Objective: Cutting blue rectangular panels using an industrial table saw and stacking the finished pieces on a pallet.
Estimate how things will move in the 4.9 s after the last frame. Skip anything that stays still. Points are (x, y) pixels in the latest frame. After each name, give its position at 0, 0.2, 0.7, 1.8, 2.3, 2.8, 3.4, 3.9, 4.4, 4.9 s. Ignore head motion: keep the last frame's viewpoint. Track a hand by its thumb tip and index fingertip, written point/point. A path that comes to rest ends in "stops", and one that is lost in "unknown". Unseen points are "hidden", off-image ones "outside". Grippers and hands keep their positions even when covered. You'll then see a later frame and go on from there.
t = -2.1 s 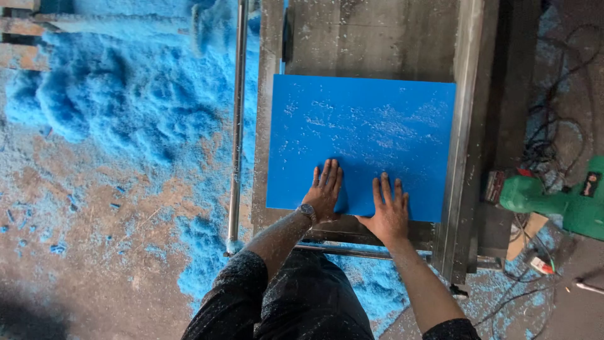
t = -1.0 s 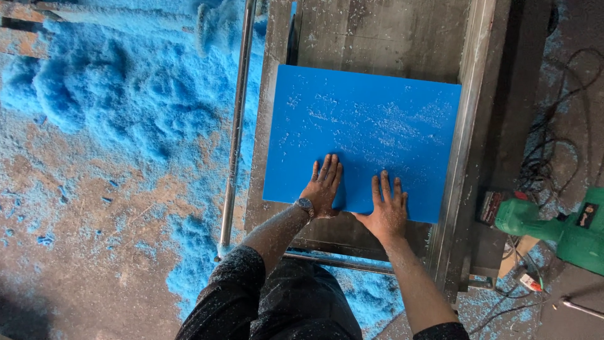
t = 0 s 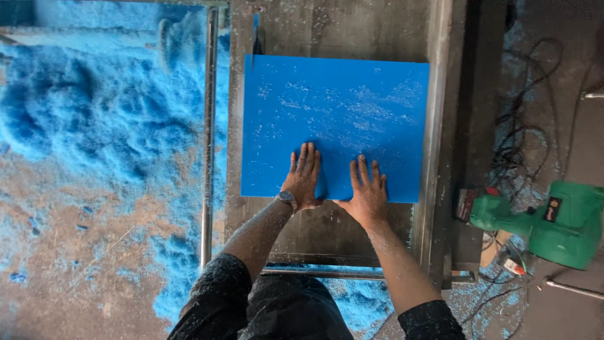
blue rectangular panel: (333, 128) (330, 126) (321, 115) (341, 89) (343, 71) (347, 62) (355, 43) outside outside outside
left hand: (318, 202)/(317, 152) (315, 199)/(315, 148) (308, 191)/(307, 138) (323, 169)/(320, 113) (325, 157)/(322, 99) (325, 150)/(323, 90) (331, 121)/(331, 68) (376, 247)/(369, 224) unknown
right hand: (337, 200)/(352, 163) (334, 199)/(350, 160) (328, 190)/(343, 150) (342, 167)/(359, 124) (344, 157)/(362, 112) (344, 150)/(362, 103) (352, 132)/(372, 82) (361, 54)/(382, 32) (326, 222)/(337, 208) (298, 319)/(315, 309)

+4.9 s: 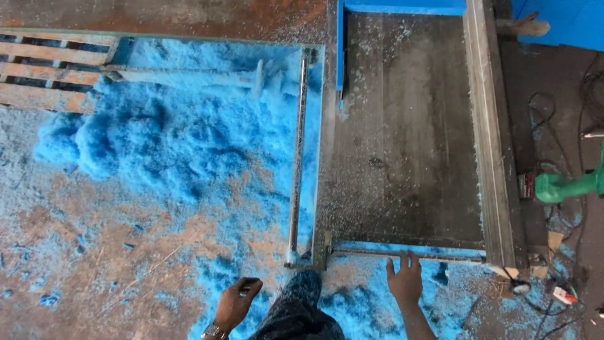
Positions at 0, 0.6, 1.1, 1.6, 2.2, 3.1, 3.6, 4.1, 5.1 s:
blue rectangular panel: (404, 6) (404, 6) (404, 6) (404, 6) (404, 6) (404, 6) (405, 4) outside outside
thin blue offcut strip: (340, 45) (340, 45) (340, 45) (340, 45) (312, 25) hidden hidden hidden hidden
left hand: (260, 284)/(258, 285) (202, 231)/(202, 236) (210, 110)/(208, 117) (324, 44)/(311, 57) (304, 9)/(298, 19) outside outside outside outside
right hand: (386, 262)/(401, 252) (278, 256)/(288, 266) (291, 195)/(286, 205) (279, 142)/(273, 151) (275, 109)/(270, 118) (274, 18)/(290, 25) (272, 16)/(289, 16) (271, 25)/(288, 26) (135, 2)/(146, 21)

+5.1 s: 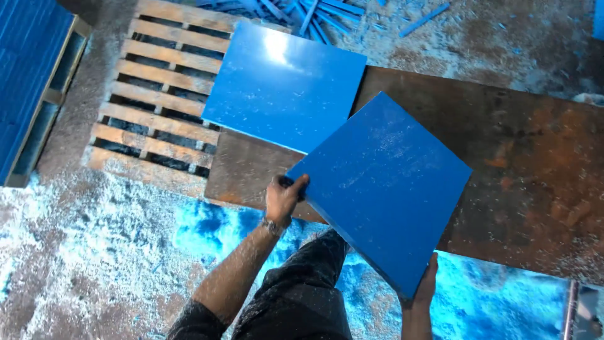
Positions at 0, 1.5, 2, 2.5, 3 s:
blue rectangular panel: (385, 189) (294, 143) (309, 114) (292, 118) (293, 124)
left hand: (307, 176)/(295, 182) (199, 122)/(203, 130) (221, 102)/(219, 107) (206, 46)/(216, 72) (219, 67)/(220, 95)
right hand: (427, 258)/(410, 249) (290, 190)/(295, 205) (311, 152)/(301, 163) (340, 142)/(357, 151) (340, 137)/(352, 152)

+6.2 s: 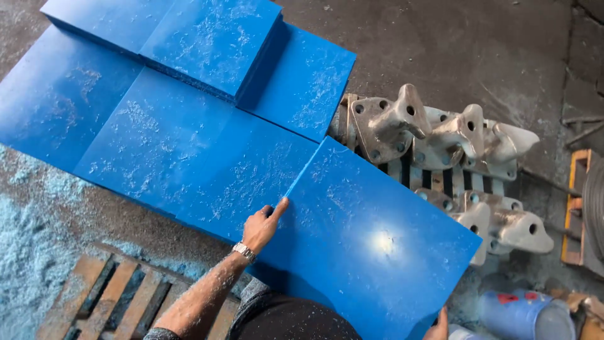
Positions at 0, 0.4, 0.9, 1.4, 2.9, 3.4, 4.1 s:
blue rectangular panel: (363, 246) (344, 163) (334, 95) (310, 80) (293, 75) (298, 72) (298, 67)
left hand: (284, 202)/(278, 220) (264, 162)/(261, 184) (280, 150)/(297, 168) (278, 132)/(297, 142) (295, 128)/(288, 145) (311, 133)/(323, 154) (315, 132)/(317, 156)
right hand: (446, 293)/(424, 285) (429, 170)/(419, 180) (378, 67)/(384, 81) (341, 46)/(351, 57) (352, 52)/(359, 62) (353, 47)/(361, 58) (352, 41)/(359, 52)

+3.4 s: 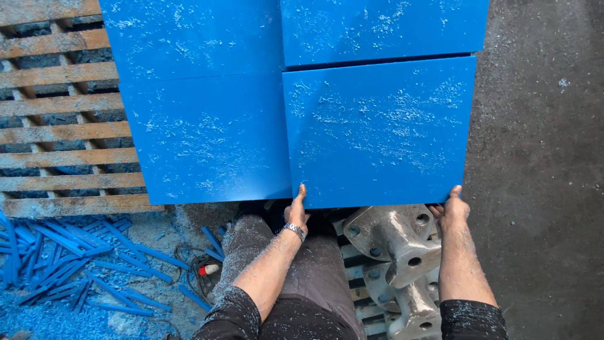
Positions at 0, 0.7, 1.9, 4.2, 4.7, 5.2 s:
blue rectangular panel: (377, 134) (384, 132) (388, 114) hidden hidden hidden
left hand: (306, 184)/(298, 201) (309, 190)/(293, 196) (156, 226)/(163, 228) outside outside outside
right hand: (461, 184)/(453, 196) (468, 181)/(460, 191) (324, 198)/(326, 206) outside outside outside

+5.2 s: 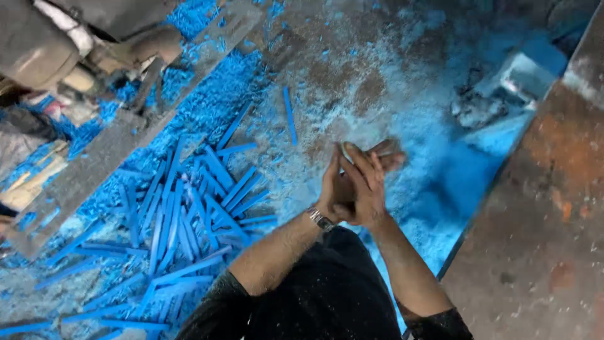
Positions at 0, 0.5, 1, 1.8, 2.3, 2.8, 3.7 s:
left hand: (332, 148)/(373, 154) outside outside outside outside outside outside
right hand: (331, 204)/(339, 158) outside outside outside unknown

